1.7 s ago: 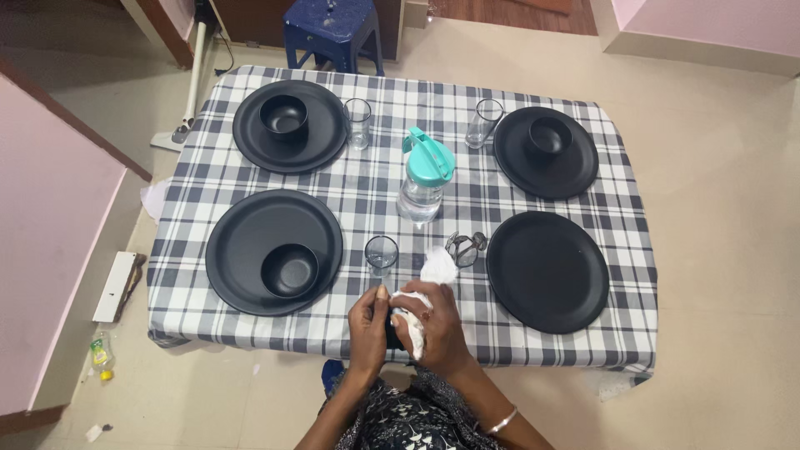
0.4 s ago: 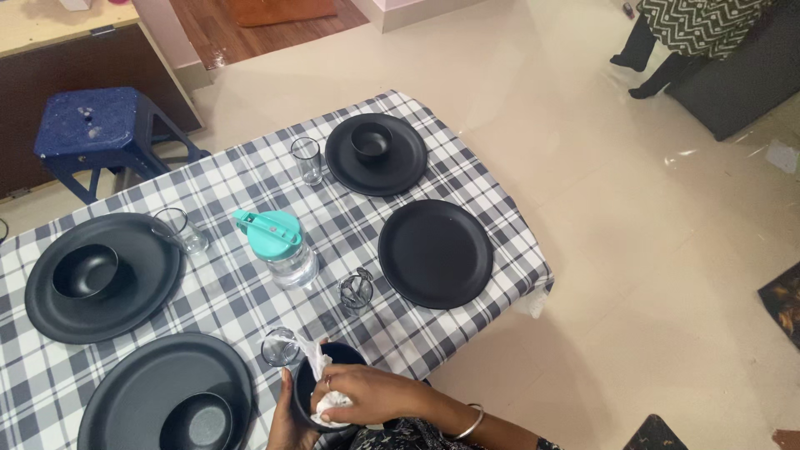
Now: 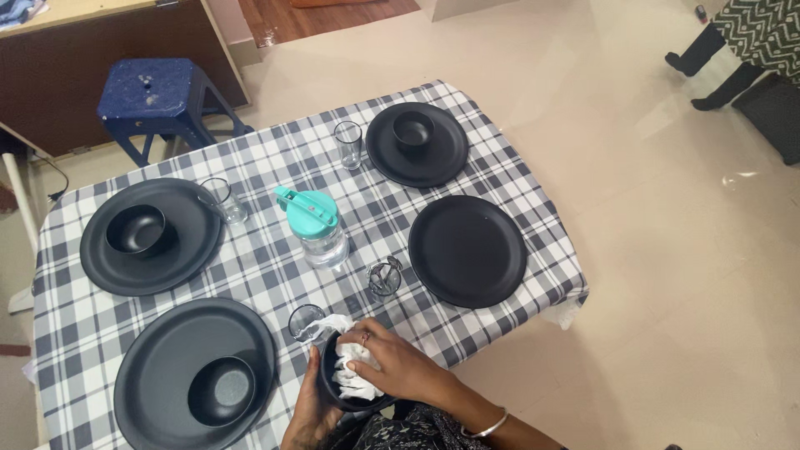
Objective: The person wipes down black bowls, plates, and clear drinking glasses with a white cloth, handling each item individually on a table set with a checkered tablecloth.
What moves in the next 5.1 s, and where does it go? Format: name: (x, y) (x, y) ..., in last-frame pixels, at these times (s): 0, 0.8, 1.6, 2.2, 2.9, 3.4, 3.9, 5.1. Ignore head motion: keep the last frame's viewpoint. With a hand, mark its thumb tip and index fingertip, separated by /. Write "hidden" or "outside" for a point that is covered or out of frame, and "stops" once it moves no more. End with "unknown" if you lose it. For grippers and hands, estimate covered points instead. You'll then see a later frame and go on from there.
white cloth: (354, 369) (356, 379) (388, 365) (477, 319) (534, 365) (461, 329) (384, 280) (361, 365)
small black bowl: (354, 373) (351, 374) (390, 341) (399, 333) stops
large black plate: (468, 250) (468, 250) (468, 250) (467, 250) (474, 271) (365, 344) (378, 340) (384, 328)
left hand: (311, 352)/(345, 347) (320, 357)/(357, 363) (353, 360)/(367, 367) (344, 364)/(365, 359) (357, 341)/(385, 335) (270, 391)/(309, 367) (307, 383)/(332, 360) (317, 375)/(334, 365)
right hand: (349, 370)/(342, 348) (346, 373)/(342, 362) (390, 389)/(381, 369) (477, 293)/(472, 302) (525, 331)/(519, 336) (442, 310)/(445, 310) (373, 256)/(362, 236) (350, 368)/(346, 343)

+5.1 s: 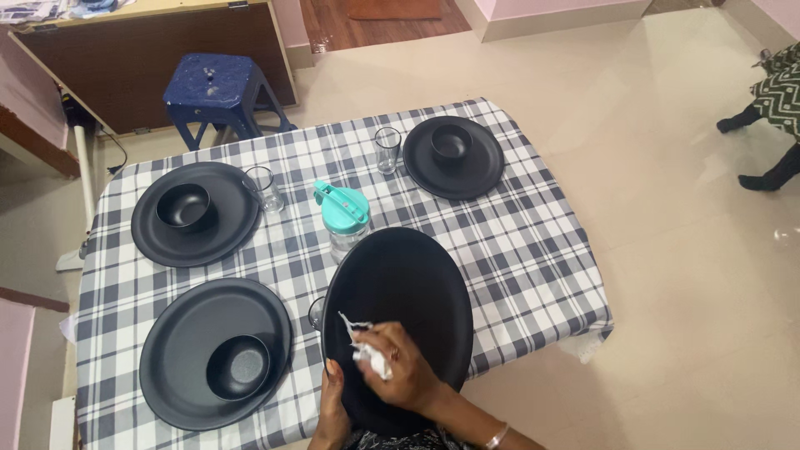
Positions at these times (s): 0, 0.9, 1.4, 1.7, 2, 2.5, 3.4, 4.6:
white cloth: (372, 359) (398, 384) (473, 328) (521, 305) (513, 290) (457, 289) (517, 337) (396, 341)
large black plate: (398, 328) (381, 324) (373, 326) (397, 346) (400, 339) (405, 333) (417, 346) (497, 285)
left hand: (327, 364)/(343, 358) (309, 363)/(349, 346) (275, 371)/(309, 341) (290, 356)/(337, 340) (316, 342)/(336, 334) (333, 336)/(348, 324) (339, 333)/(352, 320) (380, 379)/(378, 370)
right hand: (362, 360)/(361, 334) (376, 401)/(361, 373) (471, 289)/(458, 289) (518, 311)/(509, 304) (521, 253)/(514, 269) (454, 273)/(457, 248) (511, 311)/(502, 297) (379, 351)/(394, 322)

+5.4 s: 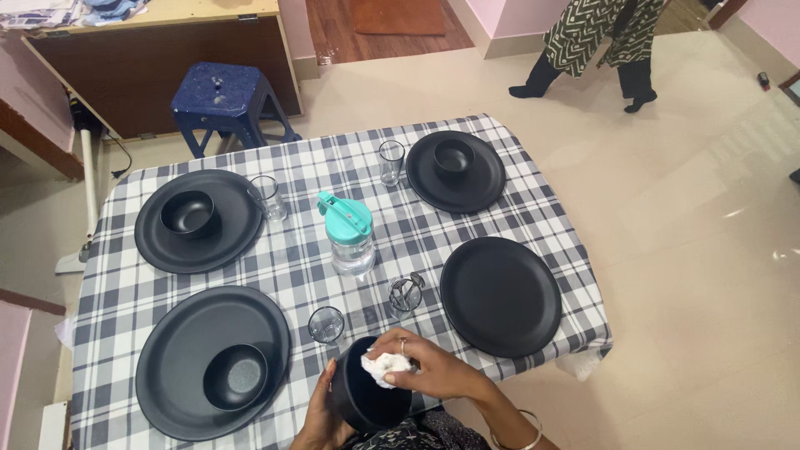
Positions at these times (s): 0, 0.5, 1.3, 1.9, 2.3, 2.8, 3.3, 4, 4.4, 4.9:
white cloth: (385, 368) (421, 374) (458, 328) (396, 384) (345, 431) (398, 356) (391, 328) (403, 348) (422, 381) (418, 355)
small black bowl: (371, 385) (389, 385) (432, 359) (401, 378) (363, 385) (364, 376) (382, 372) (386, 375) (397, 376) (387, 378)
left hand: (330, 365)/(364, 360) (328, 354)/(369, 343) (406, 339)/(408, 338) (403, 381)/(389, 379) (377, 383)/(360, 387) (364, 353)/(364, 366) (360, 347)/(375, 349) (372, 359)/(371, 370) (360, 357)/(368, 369) (353, 343)/(370, 343)
right hand: (385, 390)/(374, 378) (405, 409)/(378, 381) (444, 340)/(434, 328) (386, 419)/(365, 415) (327, 447)/(308, 434) (381, 353)/(382, 333) (388, 335)/(377, 324) (404, 346)/(389, 336) (415, 328)/(398, 341) (399, 357)/(408, 368)

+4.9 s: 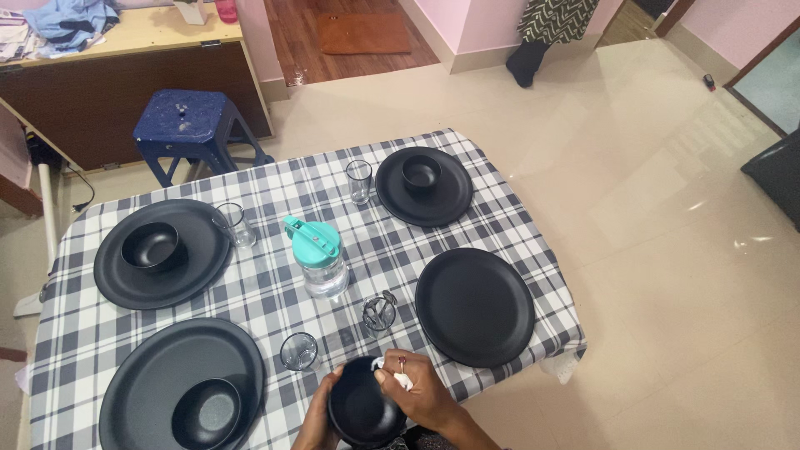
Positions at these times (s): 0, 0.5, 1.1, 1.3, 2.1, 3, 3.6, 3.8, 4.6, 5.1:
white cloth: (394, 375) (361, 403) (370, 427) (361, 429) (455, 319) (346, 419) (365, 356) (350, 390) (334, 397) (356, 426)
small black bowl: (366, 402) (378, 401) (371, 400) (368, 402) (469, 315) stops
small black bowl: (206, 413) (206, 413) (206, 413) (206, 413) (206, 413) (286, 441) (355, 398) (344, 389) (351, 409) (345, 411)
left hand: (332, 370)/(351, 367) (347, 377)/(361, 365) (338, 375)/(352, 363) (336, 377)/(350, 367) (324, 398)/(340, 398) (266, 441)/(263, 429) (347, 405)/(348, 394) (340, 407)/(336, 390) (300, 392)/(334, 391) (302, 392)/(345, 389)
right hand: (374, 380)/(385, 390) (364, 408)/(364, 381) (364, 439)/(359, 432) outside/(349, 413) (449, 328)/(456, 311) (336, 442)/(351, 417) (358, 361)/(344, 349) (347, 394)/(335, 376) outside/(328, 386) outside/(343, 433)

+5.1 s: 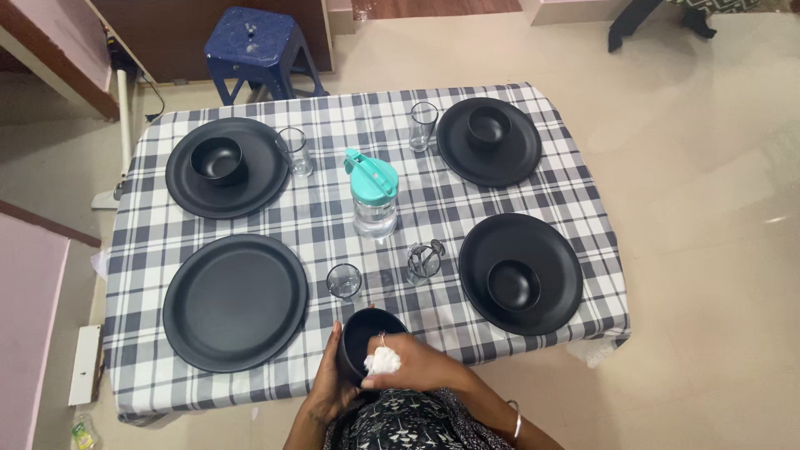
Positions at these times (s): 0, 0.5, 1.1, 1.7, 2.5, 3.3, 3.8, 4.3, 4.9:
white cloth: (382, 361) (366, 361) (376, 373) (375, 357) (475, 296) (422, 307) (383, 312) (375, 353) (394, 342)
small black bowl: (512, 285) (512, 285) (512, 285) (512, 285) (488, 297) (363, 339) (367, 341) (368, 341) (395, 340)
small black bowl: (372, 346) (371, 354) (373, 352) (265, 352) (247, 323) stops
left hand: (336, 321)/(374, 327) (333, 337)/(357, 332) (334, 337)/(370, 346) (254, 378)/(264, 376) (261, 318)/(262, 309) (327, 316)/(341, 320) (371, 327)/(365, 325) (329, 321)/(375, 334) (360, 318)/(390, 320)
right hand: (366, 386)/(369, 365) (356, 392)/(356, 350) (368, 410)/(368, 385) (359, 374)/(369, 357) (464, 307)/(474, 291) (422, 289)/(415, 292) (376, 327)/(377, 311) (358, 361)/(374, 357) (385, 372)/(384, 327)

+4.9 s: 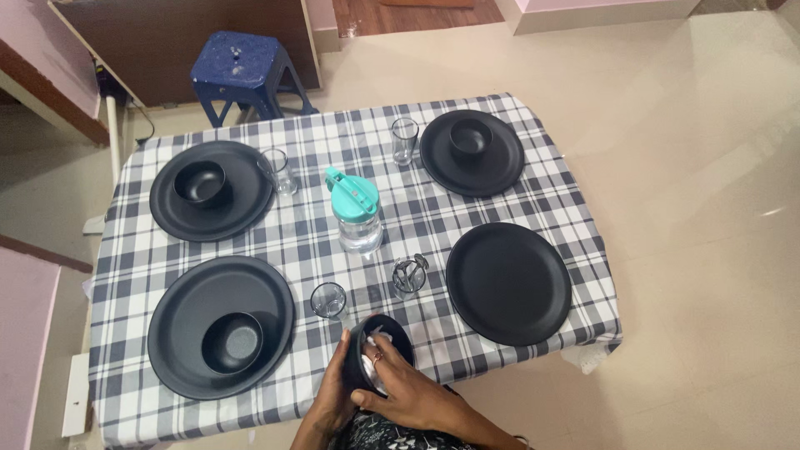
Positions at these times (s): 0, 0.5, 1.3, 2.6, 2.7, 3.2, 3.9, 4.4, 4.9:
white cloth: (372, 359) (430, 374) (428, 348) (242, 365) (213, 356) (255, 299) (207, 359) (212, 355) (219, 390)
small black bowl: (379, 355) (417, 365) (493, 286) stops
small black bowl: (232, 342) (232, 342) (232, 342) (226, 346) (227, 349) (221, 346) (223, 356) (239, 371) (219, 369)
left hand: (341, 335)/(373, 335) (383, 345)/(416, 348) (288, 366)/(287, 361) (223, 341)/(228, 349) (225, 354)/(238, 349) (198, 354)/(219, 356) (177, 347)/(244, 337) (197, 353)/(256, 358) (187, 368)/(239, 364)
right hand: (361, 391)/(365, 343) (426, 404)/(419, 371) (423, 363)/(421, 336) (227, 383)/(239, 361) (199, 382)/(205, 350) (250, 299)/(241, 299) (200, 382)/(213, 327) (216, 363)/(208, 354) (206, 413)/(203, 385)

